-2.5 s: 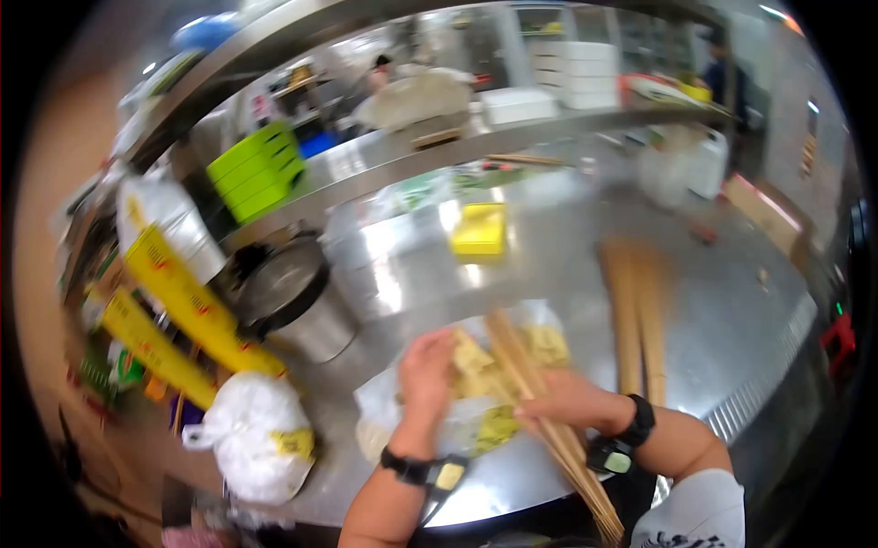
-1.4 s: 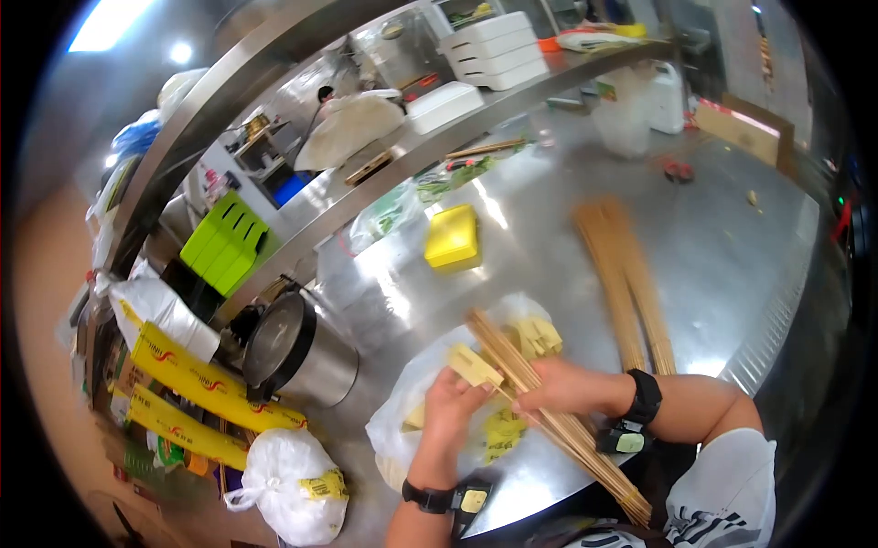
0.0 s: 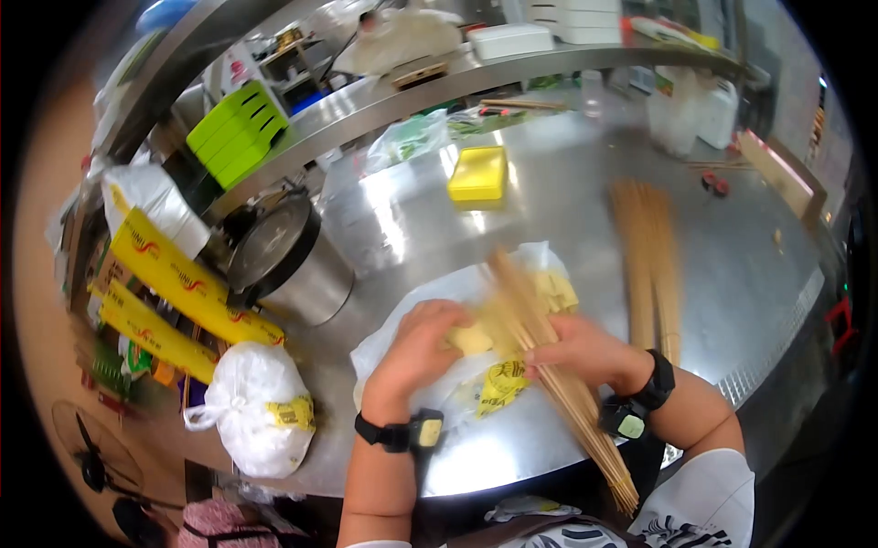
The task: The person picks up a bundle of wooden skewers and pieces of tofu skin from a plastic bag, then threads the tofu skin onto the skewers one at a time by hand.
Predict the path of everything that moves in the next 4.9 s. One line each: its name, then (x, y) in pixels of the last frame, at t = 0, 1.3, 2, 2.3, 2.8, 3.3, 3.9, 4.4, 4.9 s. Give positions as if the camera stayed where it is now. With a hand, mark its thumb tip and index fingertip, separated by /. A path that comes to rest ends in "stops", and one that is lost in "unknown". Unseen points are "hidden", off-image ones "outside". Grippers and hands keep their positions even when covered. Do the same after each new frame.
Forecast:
yellow tofu skin piece: (469, 336) (442, 291) (440, 280) (444, 284) (458, 291) (464, 295) (471, 302) (480, 303) (488, 316)
left hand: (455, 347)/(466, 321) (436, 291)/(439, 279) (440, 289)/(433, 269) (450, 292)/(434, 271) (450, 296)/(442, 275) (453, 297)/(439, 280) (454, 295)/(449, 287) (477, 309)/(458, 289) (490, 318)/(481, 300)
right hand: (526, 354)/(521, 347) (519, 363)/(514, 351) (518, 371)/(513, 347) (519, 370)/(522, 354) stops

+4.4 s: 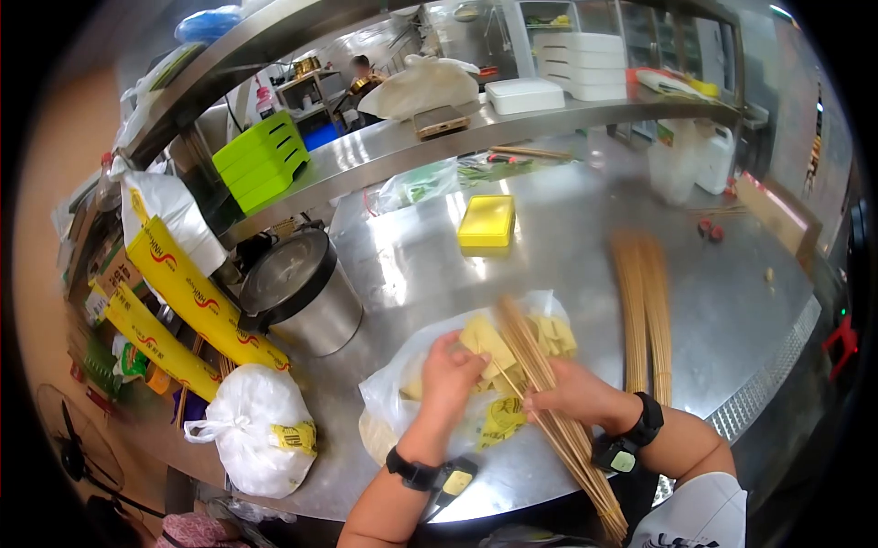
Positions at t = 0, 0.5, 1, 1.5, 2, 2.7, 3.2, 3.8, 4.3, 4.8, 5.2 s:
yellow tofu skin piece: (487, 344) (494, 356) (498, 366) hidden hidden hidden hidden hidden hidden hidden hidden
yellow tofu skin piece: hidden hidden hidden (473, 371) (449, 337) (449, 329) (456, 329) (467, 335) (488, 346) (474, 347) (483, 349)
left hand: (484, 349)/(466, 330) (496, 358)/(488, 341) (471, 355)/(462, 336) (461, 370)/(465, 361) (434, 333)/(434, 327) (445, 332)/(428, 309) (452, 333)/(428, 305) (457, 334)/(452, 318) (478, 349)/(469, 331) (453, 332)/(458, 323) (465, 337)/(460, 329)

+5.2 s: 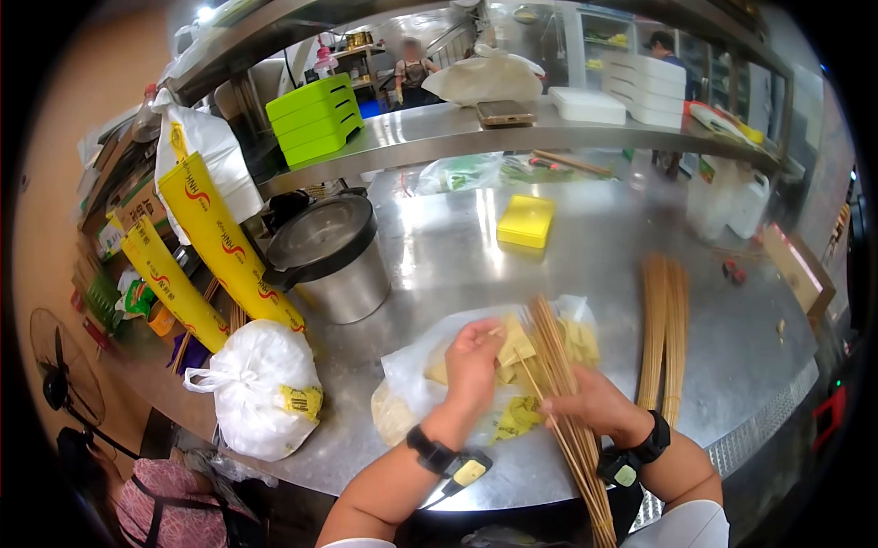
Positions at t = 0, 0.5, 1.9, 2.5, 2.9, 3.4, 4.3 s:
yellow tofu skin piece: hidden hidden (495, 360) (501, 362) (481, 330) (490, 332) (486, 313)
left hand: (498, 328)/(494, 319) (527, 354)/(509, 328) (483, 351)/(482, 347) (491, 361)/(491, 357) (471, 317)/(471, 315) (479, 321)/(480, 317) (477, 311)/(478, 297)
right hand: (544, 402)/(540, 379) (548, 392)/(544, 373) (552, 383)/(547, 375) (550, 387)/(550, 382) (549, 391)/(550, 384) (548, 397)/(548, 391) (541, 406)/(538, 392)

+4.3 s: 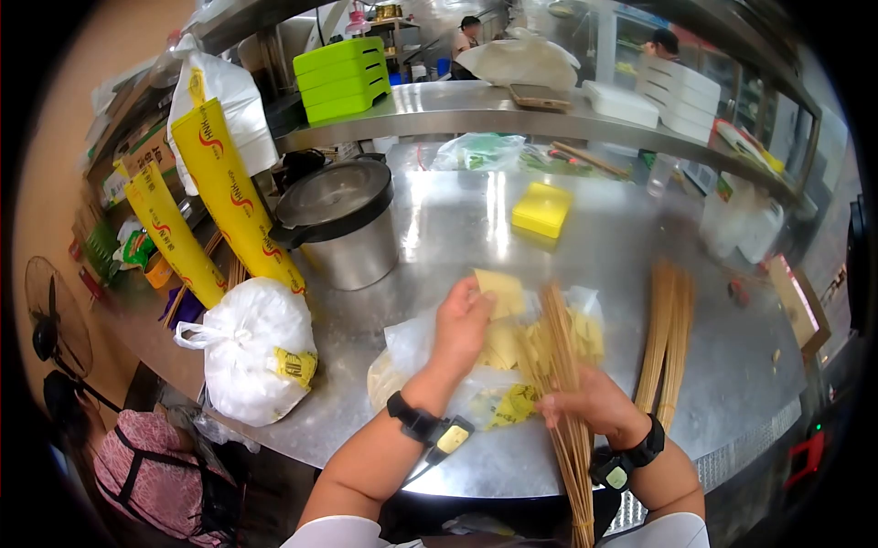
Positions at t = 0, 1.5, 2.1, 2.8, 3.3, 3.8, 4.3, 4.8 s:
yellow tofu skin piece: (499, 295) (516, 321) (524, 334) (529, 337) (540, 353) hidden hidden hidden
left hand: (491, 292)/(492, 277) (502, 301)/(504, 293) (527, 335)/(509, 305) (528, 324)/(510, 302) (519, 328)/(507, 299) (494, 341)/(498, 335) (495, 336)/(494, 333) (500, 342)/(502, 333)
right hand: (545, 396)/(543, 382) (546, 393)/(554, 385) (551, 389)/(555, 379) (549, 389)/(552, 377) (557, 375)/(546, 367) stops

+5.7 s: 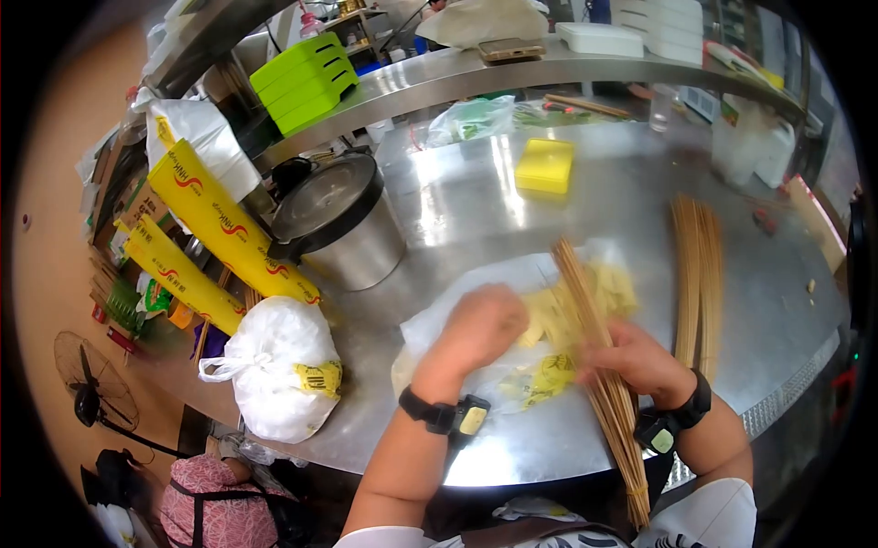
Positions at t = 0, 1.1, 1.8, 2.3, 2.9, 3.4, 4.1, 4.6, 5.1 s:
yellow tofu skin piece: hidden hidden hidden (528, 325) (499, 275) (502, 264) (512, 278) (519, 279) (538, 300)
left hand: (519, 323)/(520, 315) (520, 336)/(525, 313) (520, 335)/(524, 322) (521, 320)/(522, 317) (490, 271)/(486, 258) (499, 269)/(472, 239) (511, 286)/(482, 236) (519, 286)/(508, 248) (529, 290)/(521, 272)

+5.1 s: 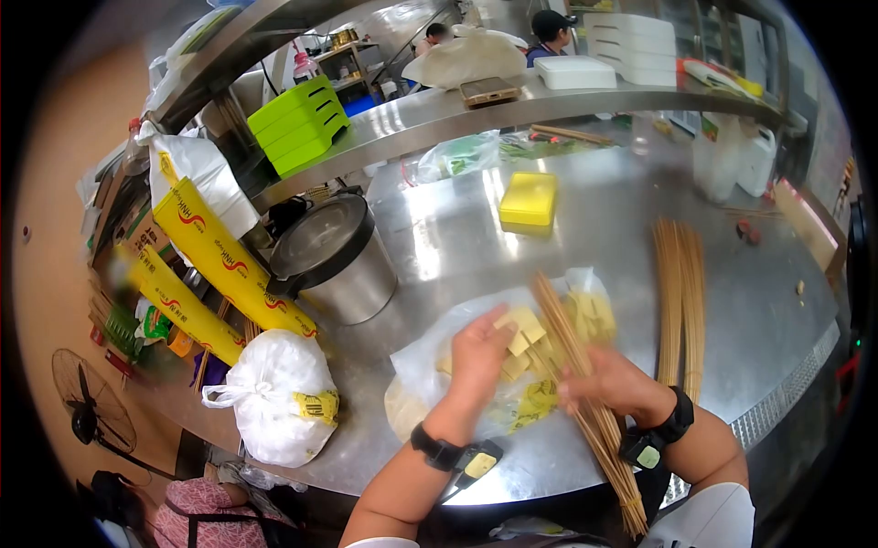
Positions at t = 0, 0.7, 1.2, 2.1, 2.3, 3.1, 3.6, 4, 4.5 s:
yellow tofu skin piece: (520, 329) (514, 321) (538, 339) (540, 339) (543, 339) hidden hidden hidden hidden
yellow tofu skin piece: hidden hidden hidden hidden hidden (502, 320) (484, 298) (486, 295) (501, 307)
left hand: (510, 320)/(504, 304) (508, 315)/(501, 305) (543, 342)/(536, 323) (492, 354)/(497, 341) (499, 359)/(503, 349) (487, 312)/(489, 303) (480, 303)/(475, 287) stops
right hand: (561, 386)/(568, 371) (562, 386)/(570, 372) (565, 378)/(569, 367) (568, 366)/(563, 359) (572, 367)/(568, 361) (568, 381)/(571, 375) (565, 388)/(569, 381) stops

